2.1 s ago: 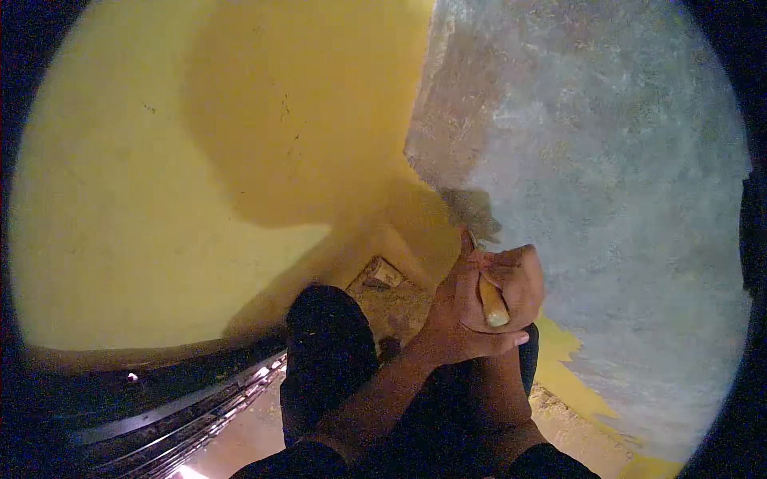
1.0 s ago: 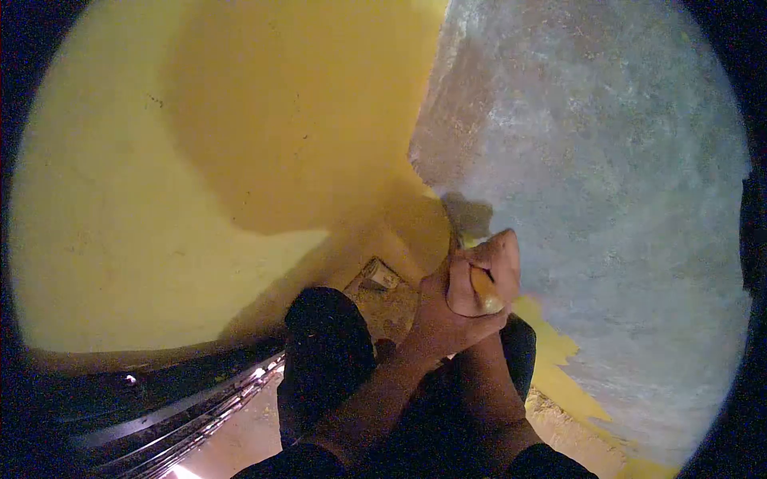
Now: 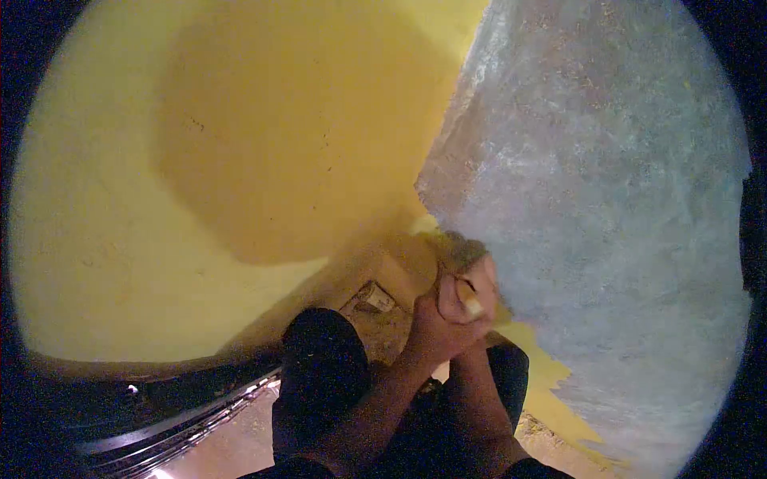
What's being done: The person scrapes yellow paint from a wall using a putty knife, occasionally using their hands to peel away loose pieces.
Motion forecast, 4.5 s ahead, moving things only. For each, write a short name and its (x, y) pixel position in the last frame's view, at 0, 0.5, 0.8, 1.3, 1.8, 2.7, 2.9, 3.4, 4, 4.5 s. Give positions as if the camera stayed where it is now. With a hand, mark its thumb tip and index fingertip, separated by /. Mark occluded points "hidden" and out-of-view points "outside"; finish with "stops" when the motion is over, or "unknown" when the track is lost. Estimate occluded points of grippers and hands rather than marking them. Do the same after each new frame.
putty knife with yellow handle: (466, 295) (474, 306) (449, 288) (450, 281) (470, 288) (454, 279) (450, 277) (425, 261) (487, 257) (436, 232)
left hand: (483, 340)/(465, 277) (498, 337)/(476, 278) (481, 330)/(460, 276) (485, 322)/(444, 266) (500, 357)/(439, 250) (482, 348)/(442, 251) (477, 348)/(440, 248) (463, 323)/(413, 235) (438, 312)/(419, 250) (341, 268)/(357, 250)
right hand: (466, 293)/(475, 298) (463, 280)/(472, 289) (432, 281)/(446, 275) (448, 265)/(461, 261) (465, 316)/(482, 291) (449, 309)/(460, 280) (440, 309)/(455, 276) (415, 291)/(433, 258) (480, 266)/(508, 252) (429, 242)/(443, 227)

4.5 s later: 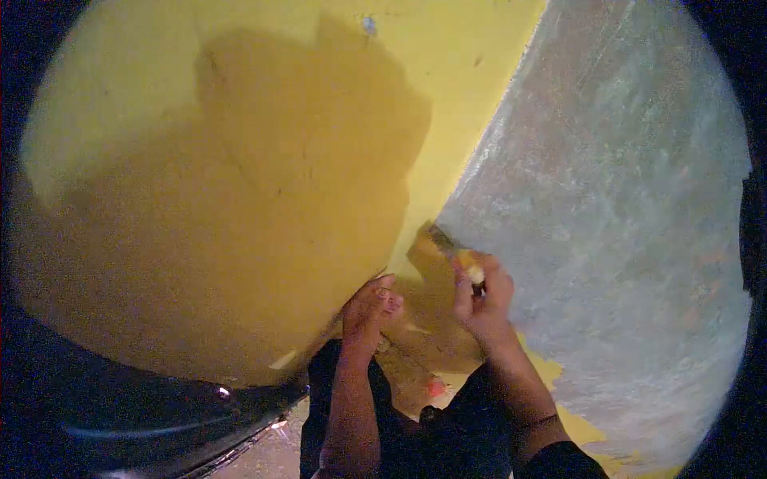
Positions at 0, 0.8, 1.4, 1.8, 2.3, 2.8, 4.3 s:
putty knife with yellow handle: (460, 255) (439, 254) (461, 316) (442, 301) (424, 287) (394, 306) (410, 288)
left hand: (385, 290)/(390, 279) (384, 289)/(392, 279) (394, 293)/(393, 281) (387, 307)/(382, 319) (382, 315)/(376, 325) (355, 325)/(348, 336) (377, 323)/(372, 335)
right hand: (455, 262)/(465, 251) (440, 269)/(450, 262) (450, 322)/(450, 327) (400, 312)/(403, 306) (396, 310)/(398, 306) (378, 360)/(386, 362) (380, 353)/(376, 345)

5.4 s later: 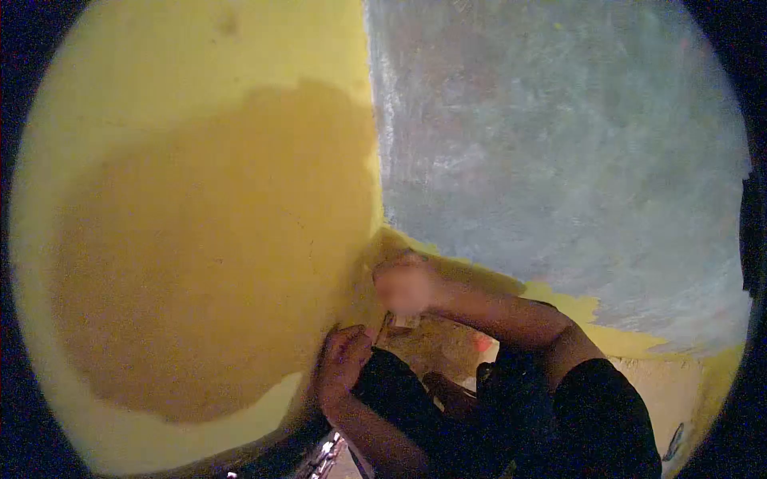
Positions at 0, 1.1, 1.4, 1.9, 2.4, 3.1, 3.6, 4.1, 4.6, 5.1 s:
putty knife with yellow handle: (415, 310) (470, 303) (474, 280) (462, 273) (453, 276) (445, 275) (437, 276) (444, 274) (441, 274) (433, 269)
left hand: (368, 337)/(370, 340) (391, 294)/(385, 277) (422, 295)/(411, 269) (437, 284)/(411, 258) (466, 280)/(419, 249) (455, 278)/(409, 246) (449, 277)/(403, 246) (454, 276)/(405, 243) (456, 277)/(408, 245) (446, 276)/(400, 243)
right hand: (381, 304)/(382, 301) (484, 289)/(481, 293) (490, 297)/(485, 278) (481, 297)/(476, 279) (474, 297)/(469, 279) (462, 298)/(456, 282) (453, 299)/(450, 278) (457, 296)/(453, 275) (458, 295)/(457, 277) (449, 291)/(446, 276)

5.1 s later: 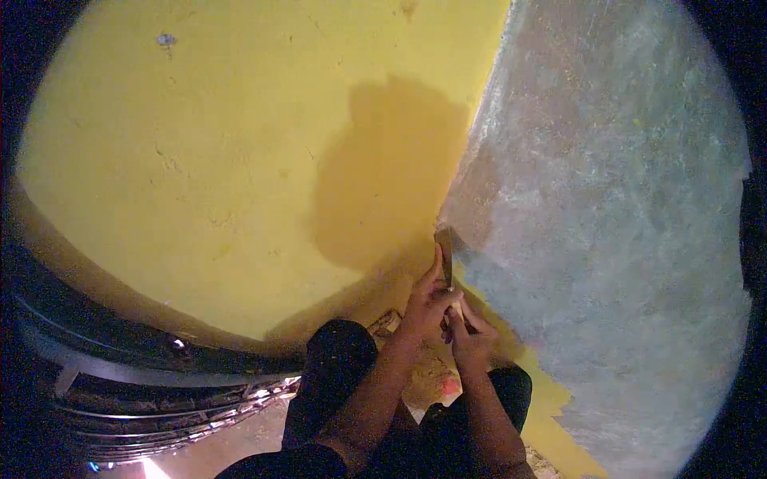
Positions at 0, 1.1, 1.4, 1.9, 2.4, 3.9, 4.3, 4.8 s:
putty knife with yellow handle: (451, 287) (456, 289) (451, 280) (443, 289) (415, 273) (441, 278) (448, 275) (452, 285)
left hand: (459, 298)/(436, 251) (463, 295)/(438, 251) (459, 282)/(432, 240) (463, 289)/(437, 246) (436, 275)/(422, 242) (461, 344)/(449, 290) (463, 339)/(456, 291) (464, 353)/(456, 294)
right hand: (453, 313)/(458, 300) (460, 311)/(463, 304) (454, 295)/(460, 296) (450, 305)/(453, 306) (421, 295)/(422, 292) (442, 288)/(445, 282) (450, 291)/(454, 284) (453, 300)/(460, 296)

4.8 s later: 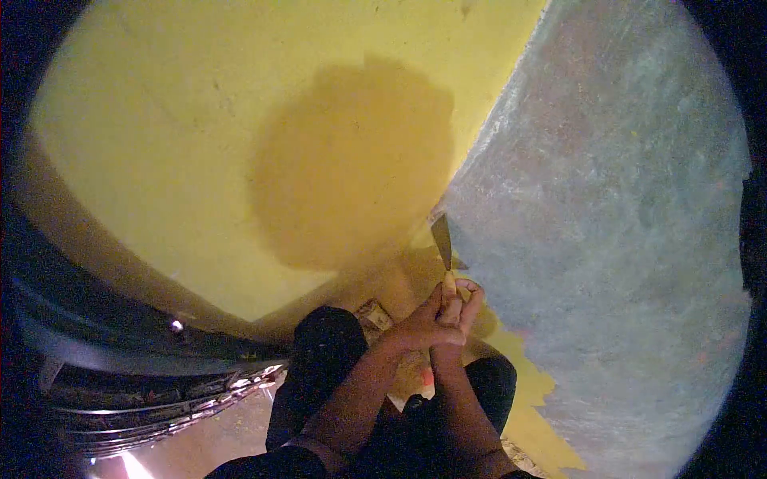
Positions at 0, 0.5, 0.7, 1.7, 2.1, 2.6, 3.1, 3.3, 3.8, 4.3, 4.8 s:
putty knife with yellow handle: (448, 272) (415, 259) (432, 264) (443, 263) (442, 265) (438, 263) (451, 262) (455, 258) (459, 254) (446, 273) (452, 265)
left hand: (461, 338)/(450, 281) (423, 329)/(413, 260) (449, 329)/(420, 255) (455, 323)/(431, 250) (459, 326)/(434, 252) (454, 322)/(428, 251) (467, 319)/(440, 259) (473, 322)/(442, 254) (478, 306)/(447, 252) (458, 311)/(428, 254) (485, 313)/(454, 245)
right hand: (449, 287)/(455, 283) (412, 276)/(426, 261) (429, 280)/(443, 262) (440, 279)/(446, 256) (438, 283)/(447, 263) (438, 282)/(443, 264) (456, 278)/(459, 263) (463, 277)/(463, 264) (461, 267)/(467, 254) (447, 294)/(452, 272) (442, 288)/(448, 261)

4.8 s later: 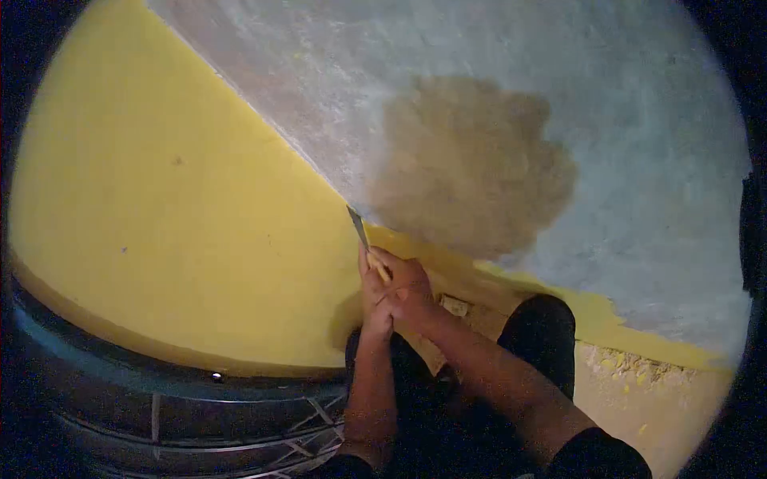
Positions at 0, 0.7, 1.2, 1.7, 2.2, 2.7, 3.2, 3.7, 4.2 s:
putty knife with yellow handle: (369, 254) (399, 285) (440, 279) (452, 296) (447, 278) (418, 282) (398, 311) (431, 272) (421, 267)
left hand: (410, 280)/(370, 235) (437, 308)/(417, 279) (472, 334)/(427, 269) (482, 353)/(463, 283) (471, 328)/(450, 288) (374, 289)/(382, 284) (346, 286)/(373, 298) (410, 268)/(414, 269) (407, 263)/(407, 268)
right hand: (376, 276)/(375, 250) (398, 302)/(396, 286) (432, 290)/(441, 277) (442, 309)/(447, 296) (450, 285)/(447, 268) (421, 299)/(411, 284) (490, 277)/(479, 279) (565, 259)/(547, 262) (554, 270)/(537, 274)

